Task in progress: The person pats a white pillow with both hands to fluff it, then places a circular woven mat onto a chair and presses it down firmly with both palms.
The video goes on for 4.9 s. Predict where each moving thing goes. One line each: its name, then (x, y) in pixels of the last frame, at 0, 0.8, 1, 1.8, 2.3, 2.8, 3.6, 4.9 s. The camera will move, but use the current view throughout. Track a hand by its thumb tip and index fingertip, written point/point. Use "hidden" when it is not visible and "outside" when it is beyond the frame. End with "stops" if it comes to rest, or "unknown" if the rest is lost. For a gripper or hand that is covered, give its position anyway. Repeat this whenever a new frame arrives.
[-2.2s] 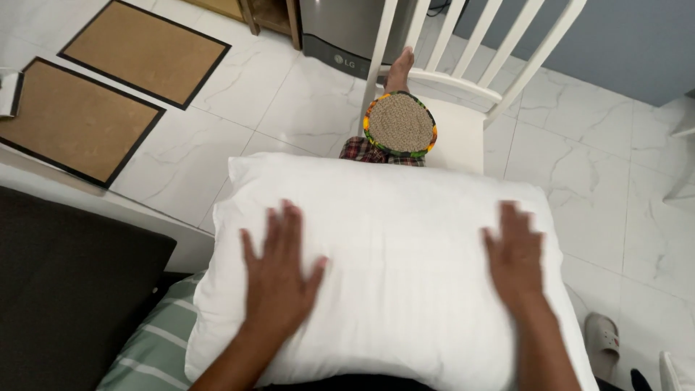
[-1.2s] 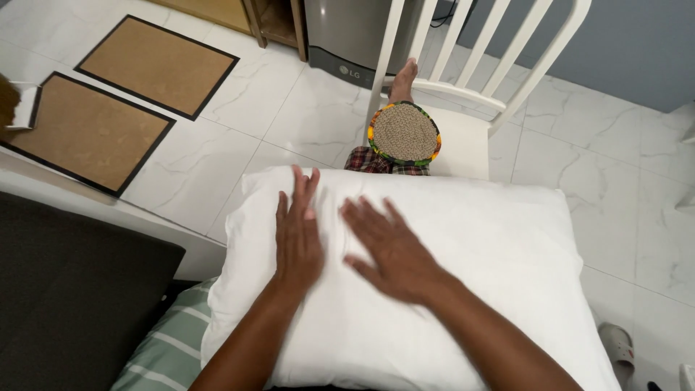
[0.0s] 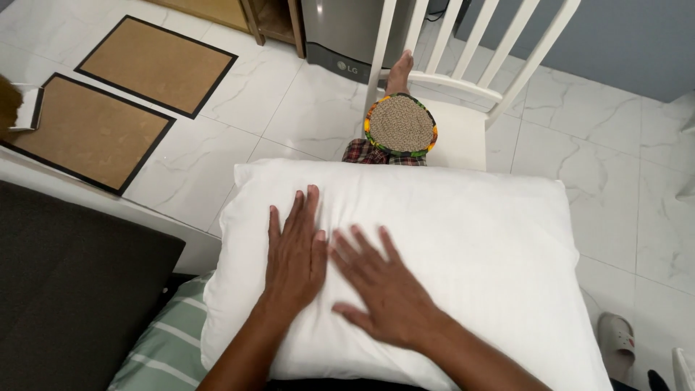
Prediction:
white pillow: (400, 278) (387, 276) (383, 268) (387, 276) (392, 271) stops
left hand: (320, 232)/(312, 190) (406, 310)/(434, 297) (490, 341)/(516, 327) (327, 274)/(316, 220) (300, 235)/(285, 196) (379, 293)/(376, 233) (379, 289)/(376, 236) (319, 263)/(289, 214)
right hand: (333, 308)/(328, 250) (432, 264)/(448, 222) (423, 260)/(436, 218) (507, 240)/(524, 218) (397, 260)/(399, 218) (389, 282)/(398, 237) (377, 286)/(384, 236) (437, 258)/(456, 220)

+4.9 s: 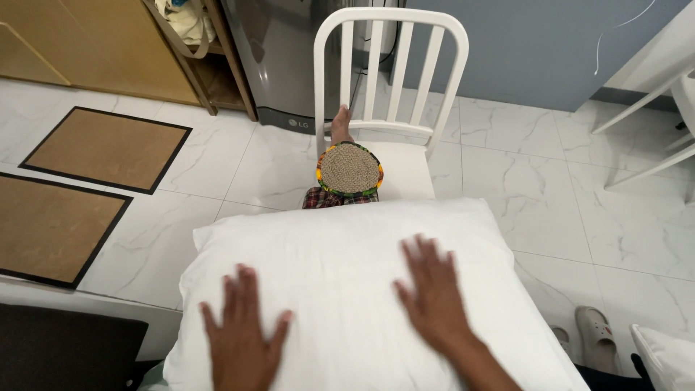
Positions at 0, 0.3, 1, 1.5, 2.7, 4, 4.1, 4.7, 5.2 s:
white pillow: (354, 308) (354, 308) (352, 309) (354, 310) (353, 310) (369, 325) (367, 325) (374, 311) (378, 302)
left hand: (287, 315)/(250, 273) (279, 311)/(250, 269) (321, 320)/(301, 270) (312, 318)/(285, 271) (241, 275)/(224, 249) (214, 315)/(173, 267) (257, 306)/(211, 255) (278, 343)/(210, 279) (257, 317)/(228, 286)
right hand: (399, 287)/(407, 248) (401, 286)/(403, 248) (376, 307)/(373, 264) (370, 306)/(372, 261) (447, 233)/(450, 214) unknown

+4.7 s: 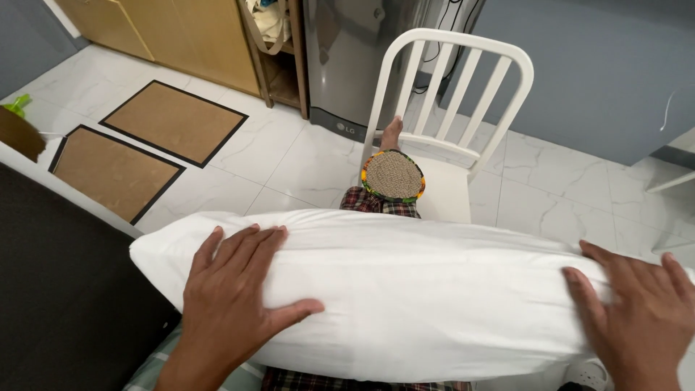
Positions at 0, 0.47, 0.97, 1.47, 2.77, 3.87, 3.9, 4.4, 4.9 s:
white pillow: (413, 298) (416, 301) (409, 244) (371, 288) (376, 280) stops
left hand: (327, 301)/(285, 233) (309, 279)/(293, 245) (263, 289)/(288, 295) (355, 356)/(358, 338) (320, 268)/(315, 234) (357, 252)/(354, 219) (360, 244)/(360, 215) (354, 204)/(353, 213) (386, 296)/(385, 253)
right hand: (566, 272)/(584, 245) (545, 286)/(570, 261) (580, 330)/(578, 277) (515, 352)/(509, 306) (443, 228)/(449, 212) (400, 253)/(405, 223) (388, 266)/(394, 230) (451, 269)/(454, 238) (381, 311)/(383, 268)

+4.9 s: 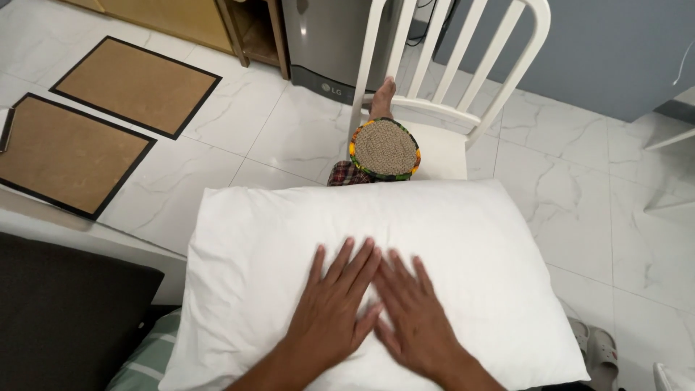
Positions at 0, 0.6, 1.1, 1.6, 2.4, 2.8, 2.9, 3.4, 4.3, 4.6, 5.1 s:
white pillow: (369, 287) (380, 282) (381, 270) (224, 277) outside (95, 373) (100, 369) (161, 267) stops
round woven mat with colorful trim: (384, 149) (384, 149) (384, 149) (389, 153) (396, 160) (443, 203) (457, 220) (505, 218) (484, 271) (466, 239) (434, 196)
left hand: (380, 301)/(378, 252) (217, 270)/(209, 259) (186, 296)/(204, 287) outside outside/(239, 359) (296, 373)/(276, 325) (324, 354)/(322, 307) (270, 287)/(266, 253) (230, 333)/(224, 286) (306, 295)/(302, 254) (385, 203)/(384, 185)
right hand: (374, 313)/(375, 266) (523, 246)/(513, 261) unknown

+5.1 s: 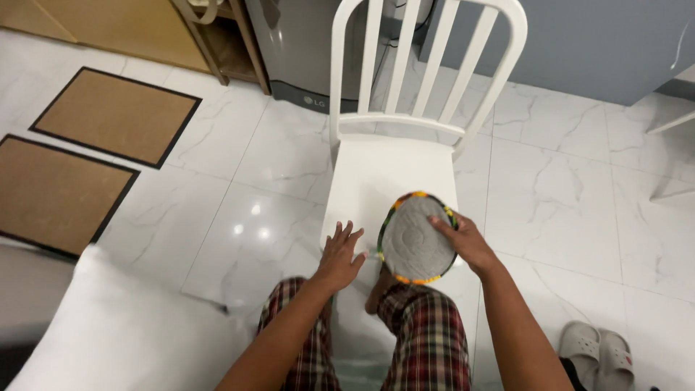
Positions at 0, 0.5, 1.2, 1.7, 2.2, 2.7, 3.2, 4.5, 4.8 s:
round woven mat with colorful trim: (418, 238) (423, 206) (427, 200) (422, 195) (435, 202) (450, 253) (417, 242) (396, 208) (381, 240)
white slat-back chair: (394, 165) (395, 165) (396, 169) (395, 165) (396, 182) (407, 221) stops
left hand: (364, 255)/(362, 234) (366, 220)/(356, 195) (348, 211)/(330, 193) (349, 208)/(326, 192) (347, 197)/(327, 209) (352, 240)/(331, 245) (378, 253)/(372, 227) (394, 213)/(396, 193) (380, 245)/(382, 223)
right hand: (425, 219)/(426, 221) (416, 215)/(437, 201) (425, 206)/(452, 196) (426, 201)/(451, 189) (440, 202)/(448, 211) (448, 251)/(466, 260) (391, 258)/(404, 233) (392, 220)/(397, 198) (377, 256)/(380, 230)

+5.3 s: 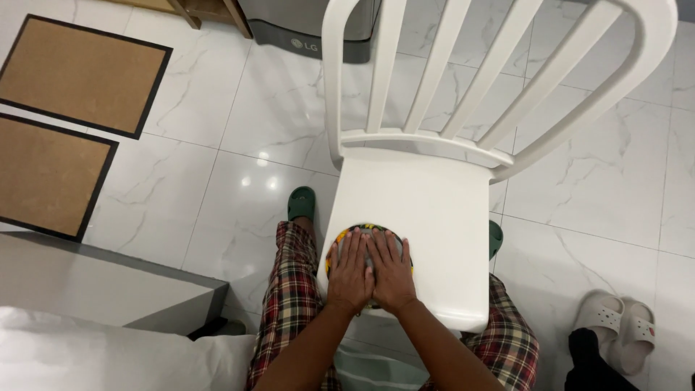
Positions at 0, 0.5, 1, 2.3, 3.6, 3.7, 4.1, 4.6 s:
round woven mat with colorful trim: (369, 265) (371, 213) (378, 235) (416, 205) (452, 225) (452, 221) (429, 249) (411, 261)
left hand: (371, 265)/(365, 236) (372, 211)/(366, 185) (380, 235)/(377, 207) (418, 204)/(418, 178) (452, 220)/(459, 196) (452, 216)/(458, 191) (429, 244)/(435, 217) (409, 260)/(415, 232)
right hand: (368, 269)/(366, 237) (371, 217)/(368, 188) (377, 241)/(378, 210) (416, 209)/(419, 180) (458, 217)/(467, 196) (458, 213)/(466, 191) (433, 242)/(441, 216) (413, 255)/(416, 228)

